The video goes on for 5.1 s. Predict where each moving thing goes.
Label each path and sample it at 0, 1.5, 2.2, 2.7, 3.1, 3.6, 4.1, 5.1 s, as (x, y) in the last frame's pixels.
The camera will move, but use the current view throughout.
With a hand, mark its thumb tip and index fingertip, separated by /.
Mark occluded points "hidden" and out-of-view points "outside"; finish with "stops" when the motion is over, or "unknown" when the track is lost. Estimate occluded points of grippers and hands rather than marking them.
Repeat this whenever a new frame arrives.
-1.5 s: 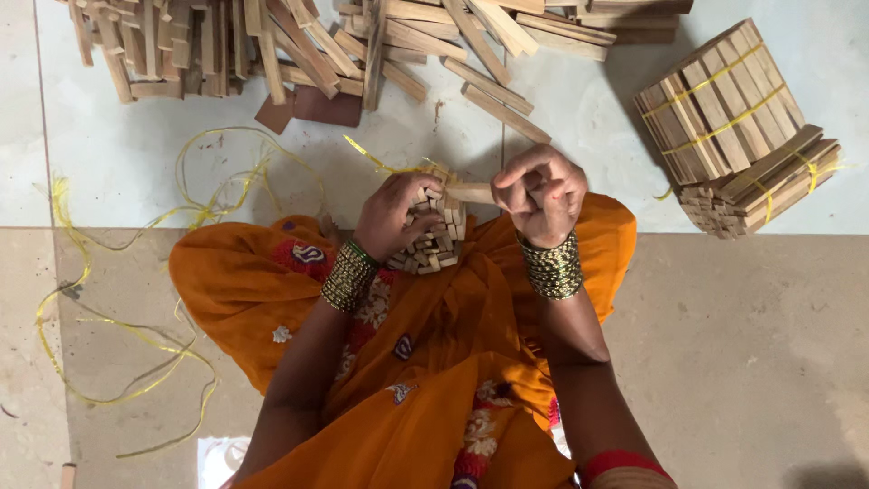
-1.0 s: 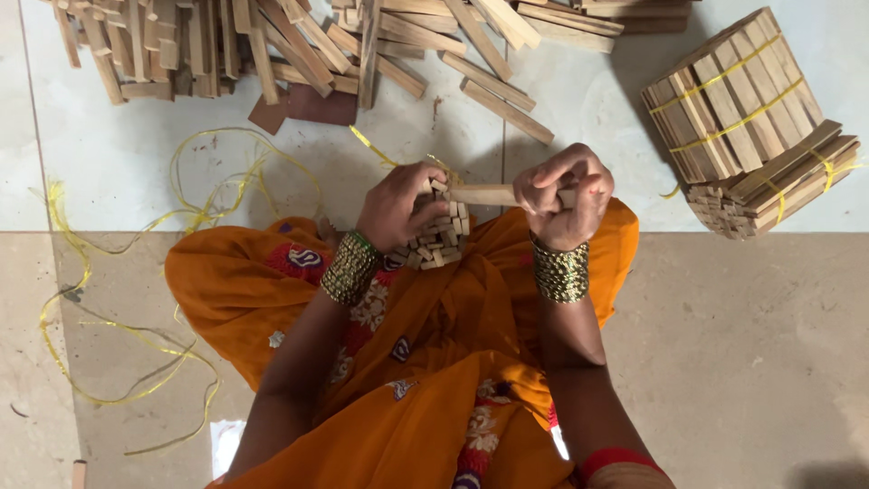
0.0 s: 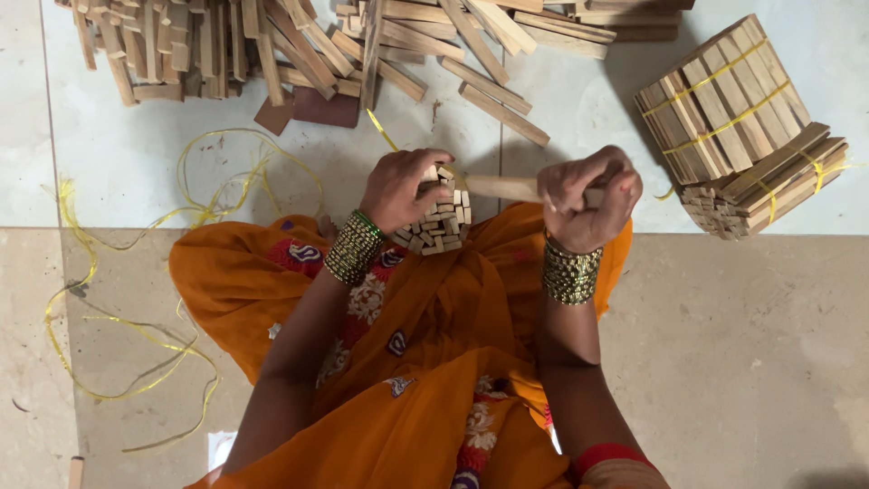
round bundle of wooden sticks: (434, 213) (440, 197) (443, 193) (446, 192) (446, 189) (447, 189) (441, 196) (438, 189)
flat wooden stick: (523, 190) (508, 140) (510, 159) (488, 150) (473, 188) (483, 154) (510, 187) (482, 167)
left hand: (448, 190)/(445, 160) (450, 159)/(460, 145) (456, 155)/(468, 141) (445, 161)/(454, 129) (437, 166)/(437, 134) (436, 167)/(435, 139) (453, 158)/(452, 156) (456, 222)/(437, 166)
right hand: (630, 179)/(577, 186) (602, 79)/(556, 95) (639, 114)/(579, 143) (578, 66)/(537, 99) (532, 218)/(507, 228) (527, 76)/(504, 115) (602, 155)/(555, 177) (556, 123)/(521, 149)

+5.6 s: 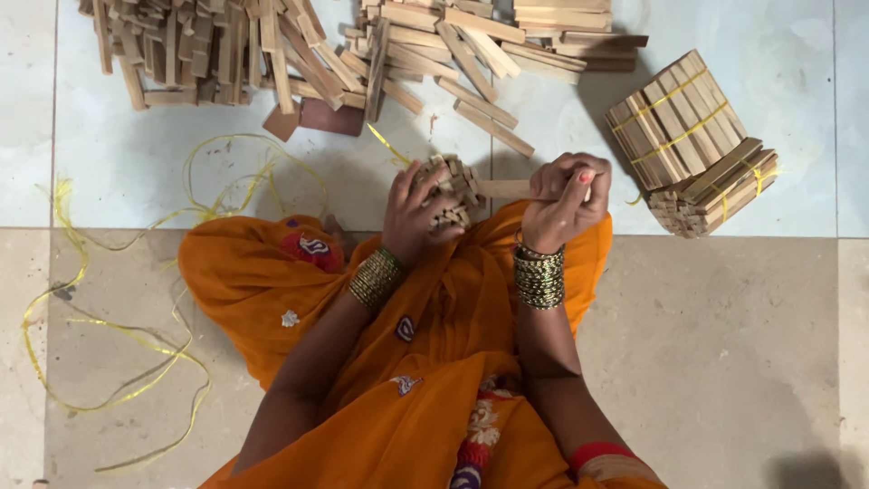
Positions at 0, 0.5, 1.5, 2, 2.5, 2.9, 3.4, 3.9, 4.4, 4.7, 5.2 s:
round bundle of wooden sticks: (445, 194) (453, 199) (452, 195) (456, 194) (456, 193) (456, 192) (464, 189) (458, 191) stops
flat wooden stick: (521, 189) (482, 177) (501, 162) (489, 191) (495, 199) (488, 192) (494, 172) (527, 180) (519, 191) (512, 192) (500, 183)
left hand: (463, 227)/(453, 199) (464, 235)/(451, 211) (452, 241)/(454, 202) (451, 238)/(453, 205) (453, 231)/(457, 200) (455, 229)/(451, 203) (464, 229)/(456, 202) (463, 234)/(450, 185) (466, 199)/(479, 147) (459, 184)/(466, 147) (460, 187)/(462, 151)
right hand: (592, 171)/(571, 169) (546, 162)/(518, 172) (572, 121)/(542, 141) (540, 167)/(515, 181) (552, 180)/(523, 195) (516, 174)/(492, 189) (531, 107)/(504, 125) (616, 139)/(576, 137) (604, 174)/(543, 182) (600, 165)/(538, 181) (533, 144)/(499, 175)

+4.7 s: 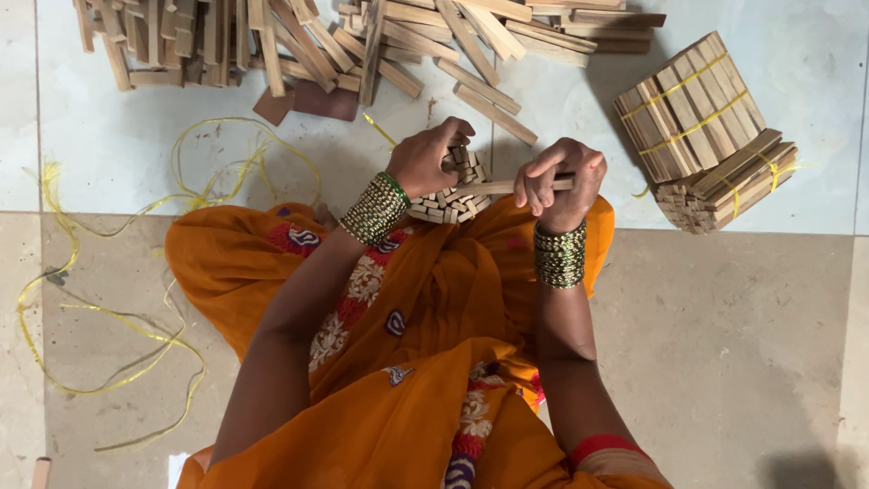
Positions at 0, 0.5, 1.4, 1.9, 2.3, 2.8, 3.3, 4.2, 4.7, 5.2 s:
round bundle of wooden sticks: (452, 189) (453, 186) (448, 187) (433, 179) (434, 180) (438, 184) (439, 185) (446, 179) stops
flat wooden stick: (511, 186) (497, 177) (511, 146) (518, 136) (499, 168) (490, 183) (487, 182) (497, 202) (503, 194) (485, 190)
left hand: (457, 173)/(466, 134) (458, 176)/(461, 138) (448, 171)/(444, 139) (447, 211)/(450, 172) (446, 203)/(441, 169) (432, 174)/(438, 162) (441, 178)/(442, 136) (446, 175)/(449, 180) (430, 170)/(461, 172) (429, 174)/(440, 180)
right hand: (604, 161)/(538, 175) (533, 136)/(497, 168) (474, 153)/(482, 126) (516, 176)/(530, 135) (524, 200)/(525, 175) (520, 207)/(517, 186) (519, 207)/(518, 190) (525, 218)/(514, 209) (529, 213)/(513, 209) (531, 223)/(503, 199)

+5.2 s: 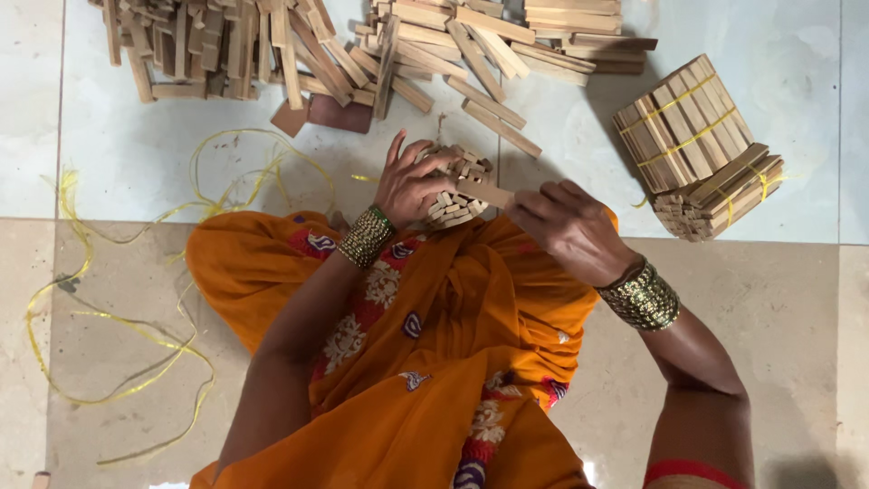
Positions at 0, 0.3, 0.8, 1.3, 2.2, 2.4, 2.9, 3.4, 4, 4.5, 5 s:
flat wooden stick: (497, 197) (505, 208) (502, 188) (500, 169) (507, 193) (505, 197) (509, 195) (503, 188) (498, 183) (505, 178) (501, 175)
left hand: (437, 185)/(448, 191) (438, 185)/(449, 192) (439, 189)/(454, 192) (452, 193)/(458, 190) (443, 185)/(454, 190) (445, 198)/(457, 193) (443, 188)/(464, 192) stops
right hand: (541, 227)/(514, 205) (551, 240)/(527, 220) (505, 208)/(506, 207) (519, 143)/(517, 148) (548, 203)/(522, 197) (554, 210)/(528, 203) (556, 204)/(533, 198) (537, 201)/(523, 191) (534, 200)/(519, 190) (544, 182)/(520, 177) (507, 205)/(501, 202)

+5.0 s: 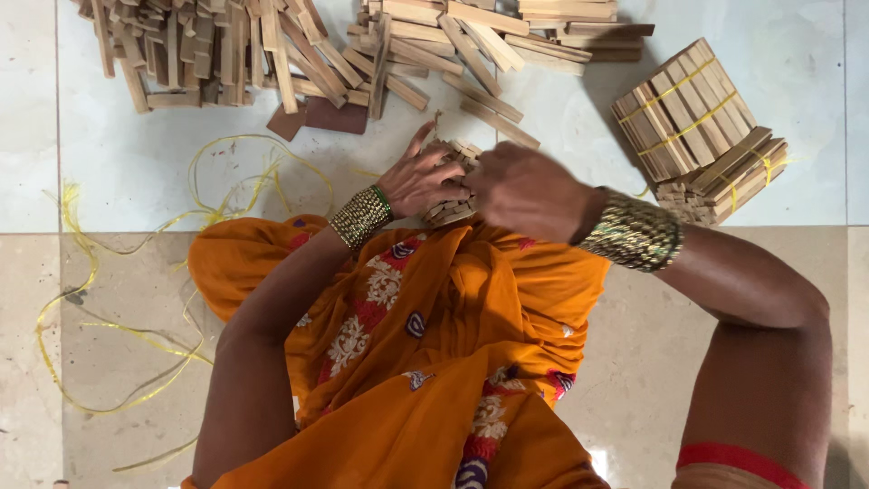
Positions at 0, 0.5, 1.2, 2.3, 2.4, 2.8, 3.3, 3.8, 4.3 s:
left hand: (449, 183)/(464, 192) (456, 189)/(465, 195) (451, 185)/(463, 193) (445, 189)/(462, 194) (448, 181)/(469, 187) (481, 224)/(460, 153) (482, 215)/(486, 170) (480, 207)/(419, 143) (431, 235)/(403, 172)
right hand: (506, 201)/(501, 197) (533, 169)/(513, 167) (535, 168)/(508, 169) (490, 189)/(487, 182) (482, 177)/(467, 166) (453, 166)/(456, 136) (443, 176)/(456, 121) (459, 172)/(472, 115) (443, 187)/(450, 132)

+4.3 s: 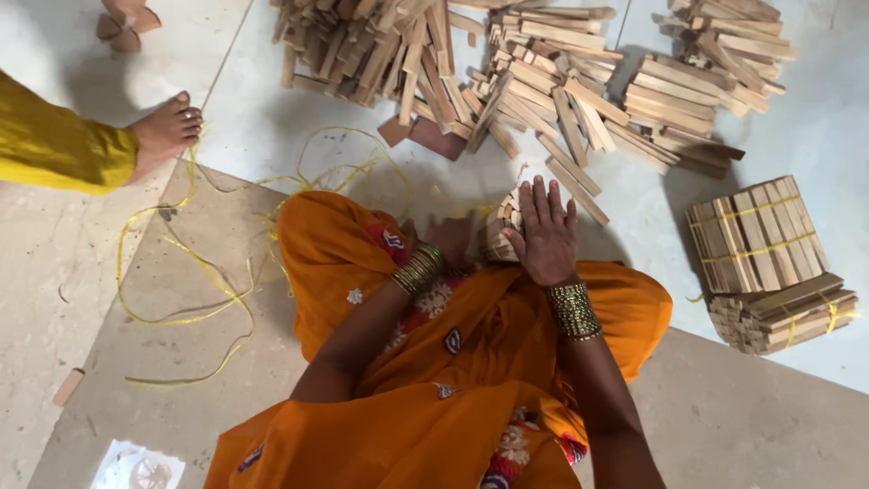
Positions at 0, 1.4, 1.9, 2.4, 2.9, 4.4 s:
flat wooden stick: hidden (428, 100) (438, 108) (584, 195) (586, 236) (570, 235)
left hand: (475, 273)/(470, 208) (443, 141)/(417, 100) (437, 132)/(441, 132) (522, 205)/(545, 187) (510, 226)/(516, 213) (513, 256)/(521, 226)
right hand: (505, 231)/(528, 186) (494, 230)/(520, 185) (499, 230)/(522, 184) (625, 181)/(688, 149) (627, 225)/(642, 228) (555, 228)/(557, 227)

